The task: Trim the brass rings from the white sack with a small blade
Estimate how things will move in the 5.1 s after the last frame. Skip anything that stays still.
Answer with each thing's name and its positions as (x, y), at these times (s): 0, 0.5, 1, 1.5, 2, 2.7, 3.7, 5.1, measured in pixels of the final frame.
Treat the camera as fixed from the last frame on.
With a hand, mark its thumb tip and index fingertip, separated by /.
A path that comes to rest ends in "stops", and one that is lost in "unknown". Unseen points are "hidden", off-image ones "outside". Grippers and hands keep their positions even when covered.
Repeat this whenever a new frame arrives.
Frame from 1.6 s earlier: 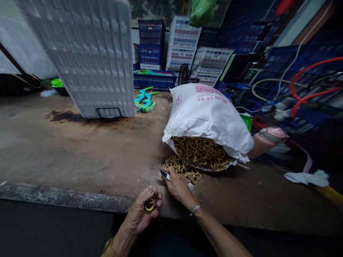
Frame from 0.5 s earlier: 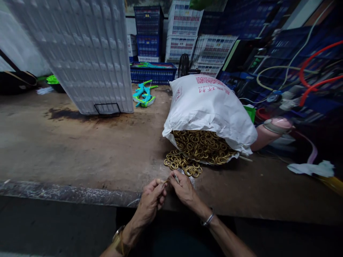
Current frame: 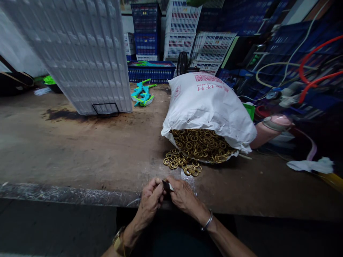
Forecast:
small blade with white handle: (169, 186) (169, 169) (166, 165) (179, 172) (175, 174) (172, 181) (165, 165) (182, 170)
left hand: (164, 182)/(162, 188) (157, 183)/(160, 189) (152, 177)/(154, 185) (163, 173)/(164, 177) (168, 178)/(167, 184) (168, 176)/(165, 181) (156, 181)/(157, 181) (174, 176)/(174, 181)
right hand: (174, 192)/(165, 187) (175, 172)/(169, 167) (173, 168)/(167, 166) (168, 171)/(169, 176) (167, 173)/(170, 180) (175, 186)/(168, 182) (173, 166)/(169, 167) (173, 170)/(176, 176)

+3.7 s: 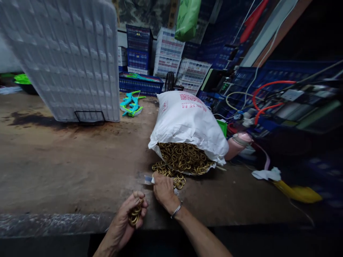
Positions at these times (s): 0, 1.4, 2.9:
small blade with white handle: (151, 179) (167, 183) (166, 187)
handful of brass rings: (135, 213) hidden (149, 208)
left hand: (141, 197)/(142, 197) (159, 190)/(159, 196) (155, 194)/(153, 199)
right hand: (158, 180)/(155, 180) (159, 184)/(162, 191) (157, 188)/(158, 195)

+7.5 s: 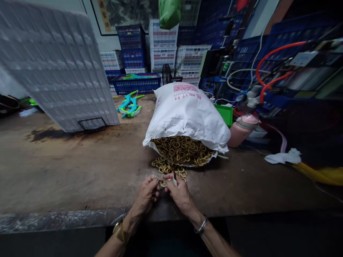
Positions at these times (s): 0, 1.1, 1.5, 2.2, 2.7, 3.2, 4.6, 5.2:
small blade with white handle: (175, 179) (178, 182) (175, 184) (169, 190) (169, 191) (164, 191) (166, 190) (167, 183)
brass ring: (163, 183) (168, 185) (166, 188) (164, 190) (164, 189) (158, 192) hidden hidden
left hand: (159, 178)/(157, 184) (169, 186)/(167, 192) (168, 187)/(165, 193) (165, 187)/(161, 194) (164, 187)/(162, 195) (159, 189)/(157, 196) (153, 187)/(151, 191) (157, 190)/(157, 196)
right hand: (167, 181)/(164, 178) (170, 179)/(171, 186) (168, 181)/(169, 189) (173, 196)/(164, 192) (174, 198)/(165, 193) (170, 198)/(162, 191) (158, 189)/(161, 193) (159, 184)/(161, 191)

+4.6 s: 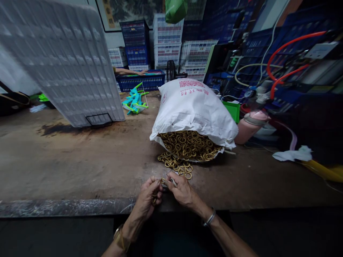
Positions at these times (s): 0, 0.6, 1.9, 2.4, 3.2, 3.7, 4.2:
small blade with white handle: (173, 182) (174, 176) (170, 186) (169, 183) (184, 177) (190, 178) (187, 181)
left hand: (161, 180)/(159, 183) (165, 182)/(164, 188) (162, 181)/(161, 186) (160, 186)/(158, 192) (163, 230)/(158, 232) unknown
right hand: (165, 181)/(168, 186) (167, 177)/(168, 184) (173, 191)/(167, 191) (174, 188)/(169, 186) (185, 178)/(183, 175) (184, 176)/(185, 178) (181, 179)/(182, 181)

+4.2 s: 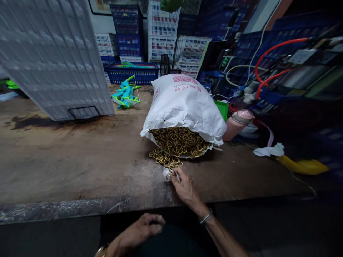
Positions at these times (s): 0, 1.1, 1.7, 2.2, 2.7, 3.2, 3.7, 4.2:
small blade with white handle: (177, 176) (172, 178) (165, 186) (181, 170) (179, 173) (173, 173) (170, 175) (163, 185)
brass ring: (169, 176) (163, 185) (159, 184) hidden hidden hidden hidden hidden
brass ring: hidden hidden hidden hidden (174, 178) (163, 184) (160, 183) (156, 183)
left hand: (162, 228)/(162, 223) (164, 183)/(164, 191) (161, 181)/(159, 188) (160, 185)/(161, 192) (158, 182)/(157, 187) (164, 184)/(165, 185) (160, 182)/(158, 188) (157, 181)/(155, 184)
right hand: (171, 175)/(172, 177) (165, 178)/(166, 183) (170, 192)/(162, 188) (180, 172)/(180, 168) (176, 173)/(176, 173) (162, 175)/(163, 181) (161, 175)/(163, 184) (169, 192)/(160, 186)

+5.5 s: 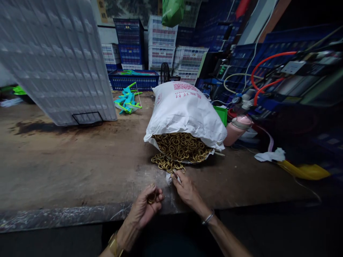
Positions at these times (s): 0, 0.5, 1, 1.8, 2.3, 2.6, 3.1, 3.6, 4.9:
small blade with white handle: (177, 177) (175, 179) (170, 178) (170, 180) (164, 190) (171, 181) (176, 174) (176, 176) (167, 189)
brass ring: hidden (162, 185) (162, 187) (161, 188) (159, 187) (163, 193) (150, 203) hidden hidden
brass ring: hidden hidden hidden hidden hidden hidden hidden (167, 182) (160, 186)
left hand: (157, 186)/(157, 189) (161, 184)/(161, 186) (163, 187)/(160, 192) (162, 189)/(161, 199) (161, 188)/(159, 196) (162, 192)/(162, 198) (157, 187)/(156, 189) (161, 186)/(159, 183) (159, 184)/(159, 192)
right hand: (174, 179)/(173, 180) (164, 183)/(167, 187) (163, 181)/(165, 187) (162, 181)/(162, 188) (170, 196)/(162, 194) (176, 187)/(170, 183) (175, 175)/(175, 173) (169, 179)/(169, 179) (167, 191)/(163, 193)

